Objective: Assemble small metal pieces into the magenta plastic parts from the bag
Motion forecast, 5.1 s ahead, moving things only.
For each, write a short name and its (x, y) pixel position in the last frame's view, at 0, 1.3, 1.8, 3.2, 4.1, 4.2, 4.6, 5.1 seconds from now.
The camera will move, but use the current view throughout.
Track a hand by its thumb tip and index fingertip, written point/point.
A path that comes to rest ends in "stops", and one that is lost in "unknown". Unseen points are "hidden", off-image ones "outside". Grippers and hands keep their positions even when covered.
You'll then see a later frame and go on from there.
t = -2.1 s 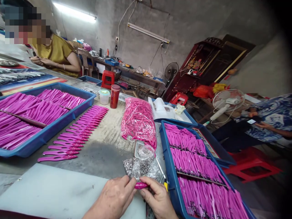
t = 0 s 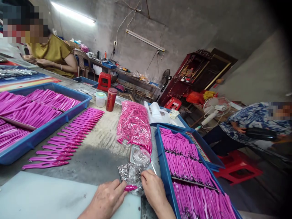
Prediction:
magenta plastic hair clip: (129, 188) (130, 189) (130, 188) (130, 192) (129, 195) (129, 195) (131, 193) (131, 193)
left hand: (125, 189)/(126, 188) (124, 191)/(124, 192) (125, 190)/(125, 192) (126, 193)/(126, 193) (124, 196)/(125, 199) (124, 196)/(125, 200) (124, 193)/(125, 196) (124, 193)/(125, 196)
right hand: (145, 175)/(140, 180) (143, 173)/(141, 180) (142, 182)/(140, 191) (142, 199)/(140, 209) (136, 191)/(133, 199) (135, 191)/(133, 199) (143, 175)/(140, 181) (142, 176)/(139, 181)

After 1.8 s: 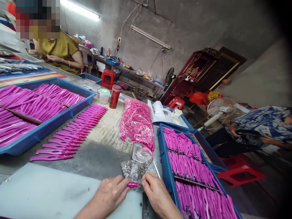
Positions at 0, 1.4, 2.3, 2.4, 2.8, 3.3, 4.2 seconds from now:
magenta plastic hair clip: (132, 184) (132, 188) (131, 191) (131, 191) (133, 189) stops
left hand: (128, 186)/(127, 188) (128, 189)/(128, 188) (126, 192)/(127, 195) (126, 192)/(126, 195) (126, 188)/(127, 192) stops
right hand: (144, 179)/(142, 187) (144, 195)/(141, 205) (138, 188)/(134, 195) (137, 188)/(134, 195) (146, 173)/(142, 178) (143, 173)/(140, 178) (145, 185)/(144, 193)

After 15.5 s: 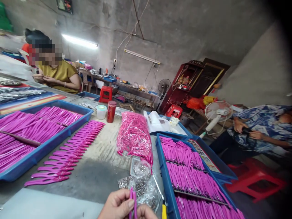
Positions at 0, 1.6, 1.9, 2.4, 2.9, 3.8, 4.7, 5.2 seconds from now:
magenta plastic hair clip body: (133, 203) (133, 215) (133, 211) (131, 208) (131, 192) (135, 211) (129, 193) (126, 188)
left hand: (135, 201)/(132, 209) (138, 204)/(133, 216) (139, 198)/(135, 210) (138, 196)/(133, 206) (132, 192)/(129, 205) (134, 211)/outside (126, 195)/(129, 194) (122, 189)/(125, 189)

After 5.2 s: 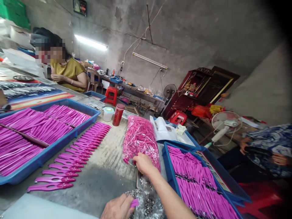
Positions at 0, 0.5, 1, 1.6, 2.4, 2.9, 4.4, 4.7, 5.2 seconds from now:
magenta plastic hair clip body: (134, 203) (134, 204) (133, 204) outside outside outside outside outside outside
small pink plastic lever piece: hidden hidden (142, 183) (148, 214) outside outside outside outside outside
left hand: (130, 205)/(132, 204) (131, 204)/(132, 205) (130, 207)/(134, 203) outside/(138, 217) outside outside outside outside outside
right hand: (137, 160)/(134, 163) (135, 159)/(134, 159) (145, 177)/(145, 177) (153, 207)/(151, 210) (154, 214)/outside (149, 217)/outside outside outside outside

